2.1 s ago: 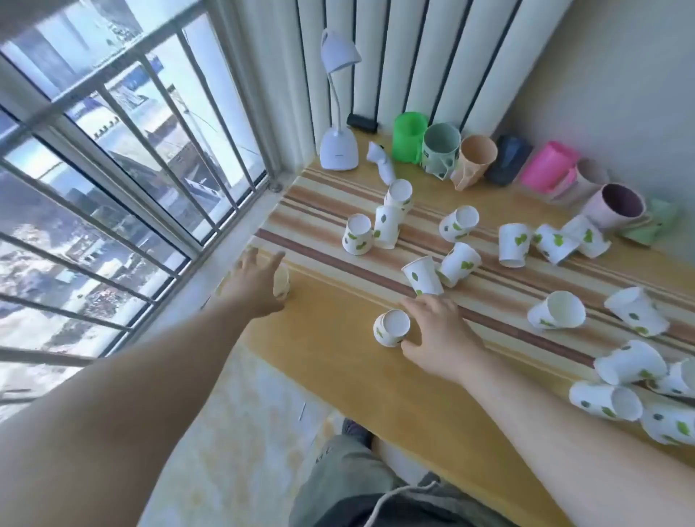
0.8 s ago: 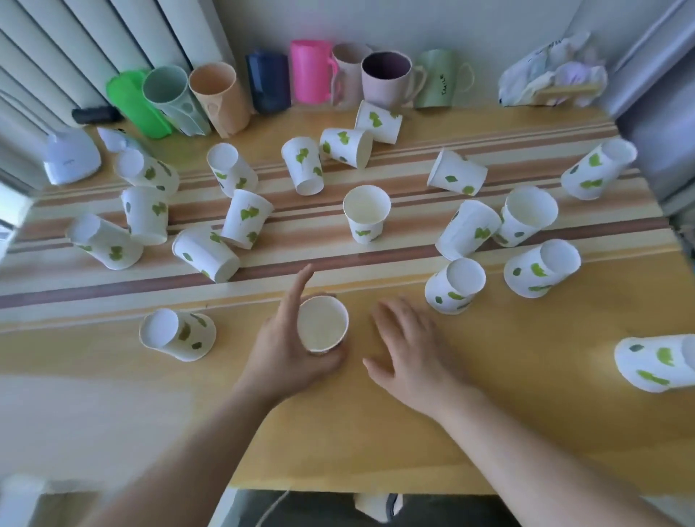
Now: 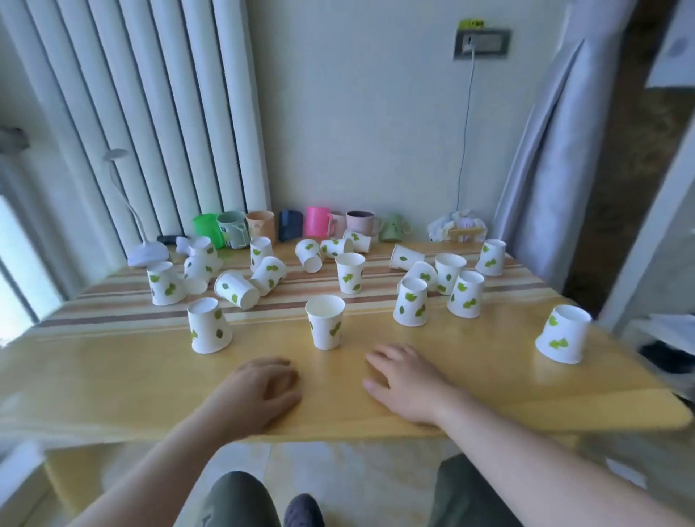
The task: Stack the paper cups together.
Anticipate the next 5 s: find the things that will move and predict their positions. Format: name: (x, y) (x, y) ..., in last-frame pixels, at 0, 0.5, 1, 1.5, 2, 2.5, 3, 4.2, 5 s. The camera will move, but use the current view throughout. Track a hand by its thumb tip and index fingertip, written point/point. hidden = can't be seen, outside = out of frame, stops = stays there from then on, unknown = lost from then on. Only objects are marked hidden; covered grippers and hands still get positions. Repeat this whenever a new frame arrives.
white paper cup with green leaves: (325, 322) (325, 322) (325, 322) (326, 318) (337, 304) (331, 302) stops
white paper cup with green leaves: (410, 302) (410, 302) (384, 296) (387, 305) (344, 264) (332, 286) (331, 286) hidden hidden
white paper cup with green leaves: (350, 272) (350, 272) (350, 272) (350, 272) (350, 272) (350, 272) (363, 267) (330, 287) (330, 286)
white paper cup with green leaves: (208, 326) (208, 326) (208, 326) (208, 326) (208, 326) (208, 326) (208, 326) (217, 333) (288, 294)
left hand: (301, 394)/(303, 374) (297, 335)/(303, 335) (298, 338)/(303, 336) (341, 340)/(321, 303) (353, 313)/(336, 298) (345, 308)/(329, 286) (345, 307)/(328, 287) (214, 348)/(240, 318) (301, 299)/(278, 278)
right hand: (366, 377)/(367, 351) (435, 301)/(390, 288) (377, 314)/(398, 281) (373, 324)/(391, 285) (330, 273)/(351, 247) (361, 282)/(367, 262) (351, 268)/(368, 253) (321, 315)/(331, 288) (320, 314)/(331, 287)

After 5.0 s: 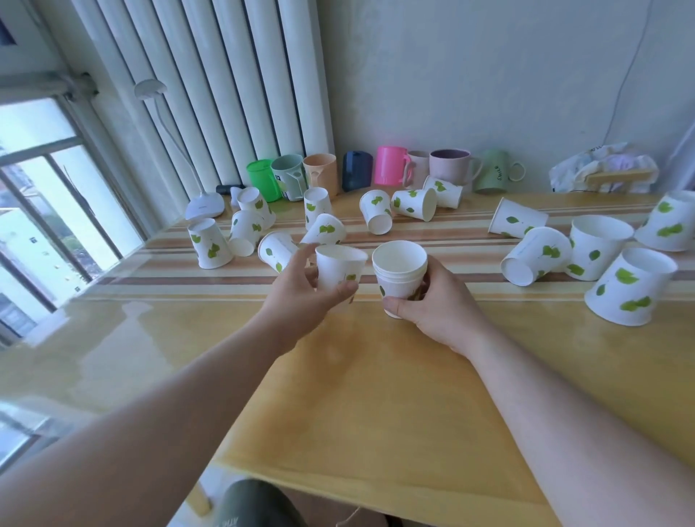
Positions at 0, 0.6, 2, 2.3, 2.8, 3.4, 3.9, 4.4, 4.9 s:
white paper cup with green leaves: (340, 271) (392, 257) hidden hidden hidden hidden hidden hidden hidden
white paper cup with green leaves: (278, 251) (278, 251) (393, 247) (389, 252) (390, 252) (390, 253) hidden hidden hidden
white paper cup with green leaves: (324, 231) (324, 231) (324, 231) (320, 231) (311, 236) (312, 264) (373, 210) (394, 248) (400, 248)
left hand: (357, 282)/(327, 248) (392, 256)/(368, 214) (400, 245)/(378, 186) (336, 246)/(301, 219) (316, 235)/(290, 225) (322, 289)/(296, 264) (378, 204)/(333, 140) (392, 226)/(371, 182) (341, 220)/(330, 176)
right hand: (383, 303)/(400, 263) (382, 300)/(395, 267) (378, 296)/(396, 264) (379, 297)/(396, 265) (378, 298)/(395, 265) (379, 298)/(395, 266) (378, 298)/(395, 264) (378, 298)/(394, 264) (391, 290)/(408, 265)

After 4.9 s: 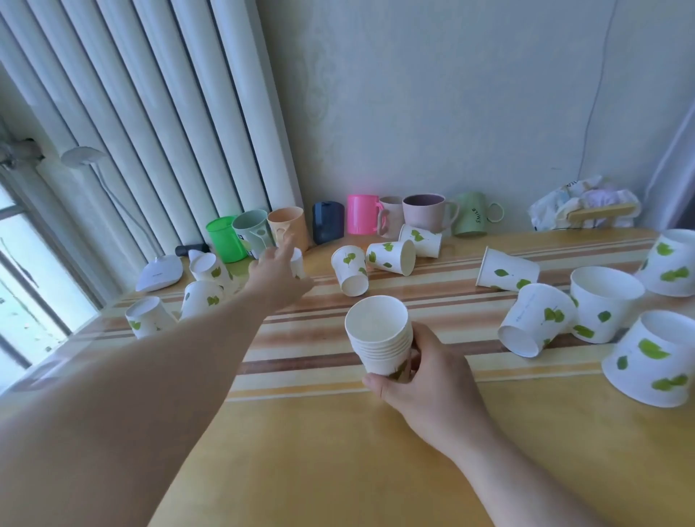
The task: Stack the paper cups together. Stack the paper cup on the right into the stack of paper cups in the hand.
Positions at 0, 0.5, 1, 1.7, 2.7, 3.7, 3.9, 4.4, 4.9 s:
white paper cup with green leaves: (388, 365) (385, 364) (383, 365) (387, 364) (373, 363) (374, 371) (372, 371) (377, 367) (376, 375)
white paper cup with green leaves: (294, 264) (289, 298) (281, 385) (363, 307) (373, 319) hidden hidden hidden hidden
white paper cup with green leaves: (536, 319) (536, 319) (536, 319) (536, 319) (517, 322) (381, 310) (380, 322) (382, 312) (380, 318)
white paper cup with green leaves: (653, 358) (653, 358) (653, 358) (653, 358) (653, 358) (653, 358) (653, 358) (642, 363) (684, 389)
left hand: (310, 284)/(294, 235) (297, 288)/(283, 264) (281, 422)/(306, 337) (391, 336)/(335, 247) (394, 383)/(371, 350) (399, 389)/(381, 344) (398, 389)/(377, 348) (394, 389)/(373, 349) (399, 401)/(376, 368)
right hand: (371, 379)/(389, 345) (369, 380)/(387, 344) (368, 383)/(387, 341) (369, 379)/(388, 339) (504, 307)/(533, 299) (356, 337)/(384, 275) (363, 341)/(407, 269) (631, 325)/(649, 308) (681, 437)/(687, 384)

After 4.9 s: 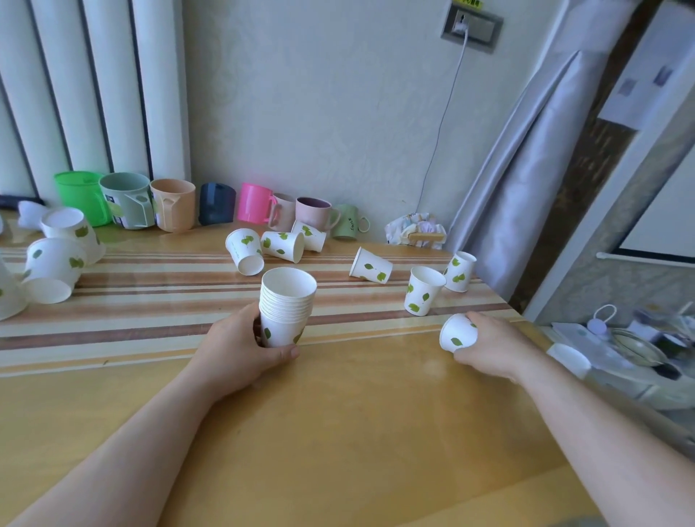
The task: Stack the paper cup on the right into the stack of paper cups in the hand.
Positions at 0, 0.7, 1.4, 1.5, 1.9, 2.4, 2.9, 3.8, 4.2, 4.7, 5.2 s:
white paper cup with green leaves: (281, 331) (310, 356) (383, 362) (406, 362) (409, 363) (349, 302) (335, 292) stops
white paper cup with green leaves: (458, 334) (328, 277) (391, 315) (422, 316) (431, 317) (369, 267) hidden hidden hidden hidden hidden
white paper cup with green leaves: (569, 360) (569, 360) (569, 360) (566, 385) (538, 366) (439, 244) (352, 251) hidden hidden hidden hidden
white paper cup with green leaves: (424, 290) (424, 290) (424, 290) (424, 290) (424, 290) (424, 290) (424, 290) (402, 228) (362, 236) (350, 247) (348, 247)
white paper cup with green leaves: (371, 266) (371, 266) (371, 266) (371, 266) (371, 266) (371, 266) (371, 266) (371, 266) (371, 266) (371, 267) (395, 218)
left hand: (299, 350)/(281, 326) (324, 380)/(308, 350) (400, 395)/(380, 363) (422, 392)/(403, 359) (425, 390)/(406, 358) (361, 321)/(349, 296) (346, 308)/(332, 289) (348, 306)/(334, 287) stops
right hand: (455, 358)/(460, 333) (301, 293)/(329, 240) (527, 349)/(518, 314) (546, 379)/(535, 343) (518, 369)/(539, 345) (408, 258)/(438, 232) (353, 270)/(380, 228) (389, 230)/(413, 217) (352, 240)/(365, 215) (358, 280)/(366, 252) (384, 218)/(391, 213)

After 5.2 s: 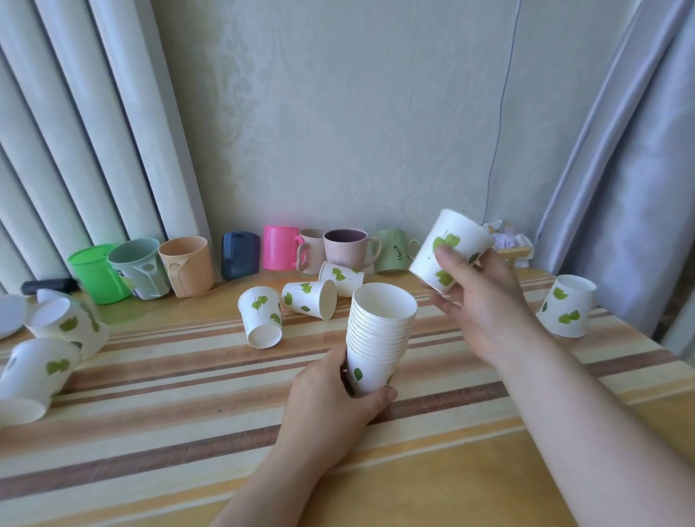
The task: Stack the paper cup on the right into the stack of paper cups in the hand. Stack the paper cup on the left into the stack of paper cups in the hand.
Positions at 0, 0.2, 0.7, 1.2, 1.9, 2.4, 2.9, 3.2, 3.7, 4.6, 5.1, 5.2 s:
white paper cup with green leaves: (370, 374) (369, 375) (407, 394) (645, 419) (653, 384) (541, 450) (328, 436) (337, 446) (333, 450) stops
white paper cup with green leaves: (450, 252) (414, 248) (408, 310) (674, 335) (650, 315) (534, 356) hidden hidden hidden hidden hidden hidden
white paper cup with green leaves: (567, 305) (567, 305) (567, 305) (567, 305) (481, 330) (401, 354) (297, 329) (332, 351) (339, 345) (329, 349) hidden hidden
white paper cup with green leaves: hidden hidden hidden hidden hidden hidden outside outside outside (208, 305) (335, 336) (334, 345)
left hand: (394, 389)/(369, 373) (394, 389)/(367, 372) (429, 439)/(387, 399) (443, 437)/(409, 410) (585, 307)/(590, 292) (443, 405)/(415, 361) (339, 385)/(299, 287) (291, 398)/(287, 347) outside (201, 373)/(183, 320) (344, 410)/(292, 302) (316, 421)/(260, 310)
right hand: (432, 253)/(443, 244) (394, 272)/(422, 207) (386, 413)/(389, 342) (628, 430)/(639, 371) (634, 402)/(653, 349) (528, 479)/(525, 396) (307, 472)/(325, 396) (311, 481)/(334, 401) (308, 482)/(328, 411) (307, 485)/(326, 410) (307, 483)/(326, 397) (305, 484)/(327, 394)

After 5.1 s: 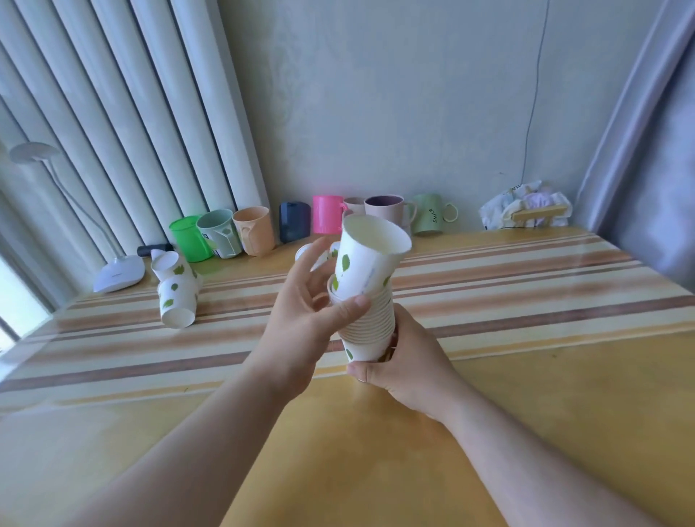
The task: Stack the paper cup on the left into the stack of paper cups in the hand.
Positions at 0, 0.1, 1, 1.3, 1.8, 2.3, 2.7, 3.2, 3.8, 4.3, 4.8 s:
white paper cup with green leaves: (367, 348) (367, 348) (366, 349) (373, 342) (388, 338) (388, 339) (388, 340) (388, 335) (391, 334) (391, 333) (373, 347)
white paper cup with green leaves: (367, 259) (366, 262) (361, 272) (351, 276) hidden hidden hidden hidden hidden hidden hidden
white paper cup with green leaves: (178, 301) (178, 301) (149, 304) (258, 220) (333, 249) (348, 259) (349, 258) (357, 259) hidden hidden hidden
white paper cup with green leaves: (174, 268) (174, 268) (174, 268) (174, 268) (174, 268) (174, 268) (161, 275) (254, 244) (356, 226) (384, 229) (374, 255)
left hand: (373, 305)/(337, 238) (354, 309)/(315, 241) (176, 300)/(131, 286) (277, 221)/(250, 207) (351, 267)/(312, 217) (192, 282)/(134, 258) (180, 275)/(148, 266) (274, 273)/(288, 252) (394, 298)/(370, 256) (381, 242)/(372, 211) (387, 353)/(383, 316)
right hand: (350, 370)/(364, 315) (350, 370)/(365, 313) (344, 366)/(362, 321) (356, 362)/(366, 314) (365, 352)/(379, 306) (364, 355)/(380, 315) (367, 357)/(382, 317) (368, 352)/(383, 308) (369, 350)/(386, 309) (370, 351)/(387, 307) (352, 361)/(366, 319)

